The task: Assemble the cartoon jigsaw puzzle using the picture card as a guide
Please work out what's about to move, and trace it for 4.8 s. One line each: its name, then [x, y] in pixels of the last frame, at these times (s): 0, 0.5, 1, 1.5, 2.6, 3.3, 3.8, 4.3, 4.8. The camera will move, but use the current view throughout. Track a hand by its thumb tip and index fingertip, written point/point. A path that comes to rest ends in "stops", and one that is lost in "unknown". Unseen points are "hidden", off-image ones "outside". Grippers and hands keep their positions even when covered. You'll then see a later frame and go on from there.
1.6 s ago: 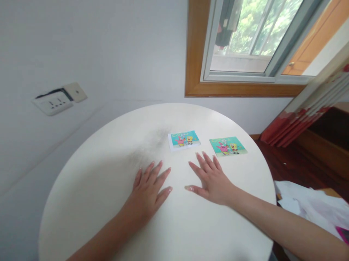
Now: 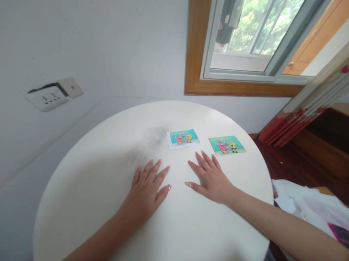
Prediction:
cartoon jigsaw puzzle: [227, 145] [227, 145] [227, 145] [225, 145] [192, 169] [182, 171] [184, 173] [184, 176] [184, 177]
left hand: [167, 186]/[168, 169] [167, 186]/[169, 169] [166, 185]/[169, 169] [166, 184]/[169, 169] [170, 185]/[169, 167] [184, 184]/[171, 163] [186, 174]/[172, 162] [182, 177]/[172, 160] [181, 177]/[174, 162]

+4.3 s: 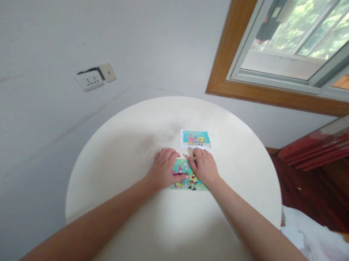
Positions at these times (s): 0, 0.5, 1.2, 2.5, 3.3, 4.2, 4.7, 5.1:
cartoon jigsaw puzzle: [188, 175] [188, 177] [189, 179] [185, 180] [187, 177] [194, 180] [196, 178] [195, 181]
left hand: [186, 176]/[180, 158] [185, 176]/[182, 160] [188, 176]/[183, 167] [185, 161]/[183, 163] [187, 199]/[189, 167] [188, 186]/[191, 174] [187, 182]/[193, 171] [187, 189]/[195, 172]
right hand: [189, 157]/[193, 158] [188, 158]/[191, 161] [197, 160]/[200, 166] [186, 181]/[185, 166] [183, 177]/[189, 171] [195, 172]/[192, 170] [210, 199]/[204, 174] [209, 199]/[199, 179]

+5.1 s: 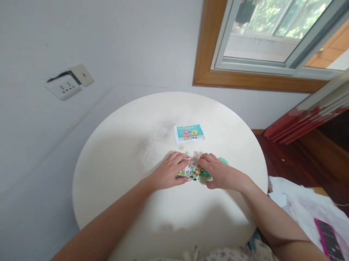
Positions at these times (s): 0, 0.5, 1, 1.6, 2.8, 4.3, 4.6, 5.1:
left hand: [189, 180]/[193, 164] [189, 179]/[193, 164] [188, 175]/[194, 163] [188, 173]/[194, 163] [183, 172]/[194, 166] [186, 170]/[193, 163] [186, 168]/[191, 163] [185, 165]/[191, 161]
right hand: [209, 184]/[198, 169] [200, 181]/[195, 167] [198, 167]/[196, 165] [204, 174]/[198, 164] [205, 171]/[195, 161] [198, 160]/[196, 160] [198, 161]/[191, 162] [211, 175]/[207, 169]

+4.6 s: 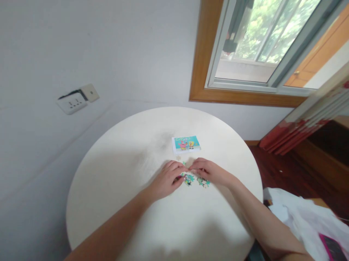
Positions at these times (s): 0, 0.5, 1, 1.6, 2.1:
right hand: [195, 171]/[188, 172] [208, 186]/[204, 180] [207, 184]/[200, 175] [199, 169]/[193, 169] [211, 186]/[205, 186]

